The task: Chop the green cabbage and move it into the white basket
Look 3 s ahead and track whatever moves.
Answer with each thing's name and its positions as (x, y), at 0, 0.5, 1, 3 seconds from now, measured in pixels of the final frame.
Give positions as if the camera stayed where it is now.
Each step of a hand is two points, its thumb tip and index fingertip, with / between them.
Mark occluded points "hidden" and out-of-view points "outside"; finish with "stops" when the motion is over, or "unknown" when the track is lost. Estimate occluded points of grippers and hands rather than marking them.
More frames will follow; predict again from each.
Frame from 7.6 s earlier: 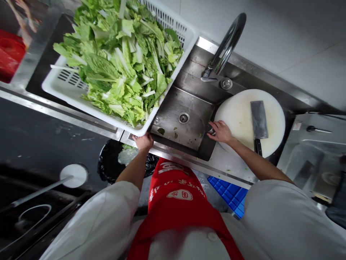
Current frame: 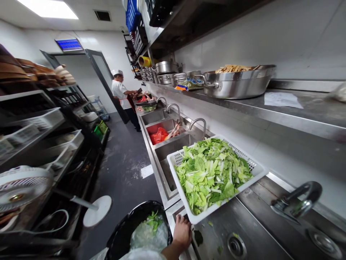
left hand: (192, 232)/(193, 224) (191, 233)/(192, 224) (191, 225)/(192, 224) unknown

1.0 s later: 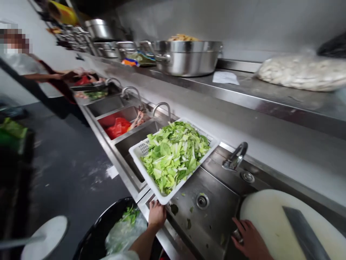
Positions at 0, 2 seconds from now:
right hand: (235, 236)/(228, 222) (181, 204)/(182, 199)

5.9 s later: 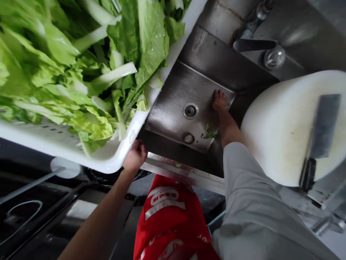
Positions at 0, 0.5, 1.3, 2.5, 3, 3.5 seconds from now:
handful of green cabbage scraps: (210, 133) (206, 134) (201, 136) (142, 208) hidden hidden

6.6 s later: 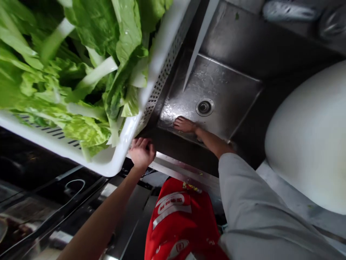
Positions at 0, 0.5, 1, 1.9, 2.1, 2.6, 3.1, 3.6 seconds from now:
round metal drain stopper: (201, 137) (201, 137) (201, 137) (201, 137) (201, 137) (230, 80) (219, 89) (207, 97)
right hand: (177, 126)/(175, 127) (223, 133)/(223, 132) (196, 140)/(196, 128) (173, 123)/(173, 123) (196, 132)/(192, 124) (224, 83)/(240, 76) (194, 142)/(187, 137) (207, 100)/(213, 90)

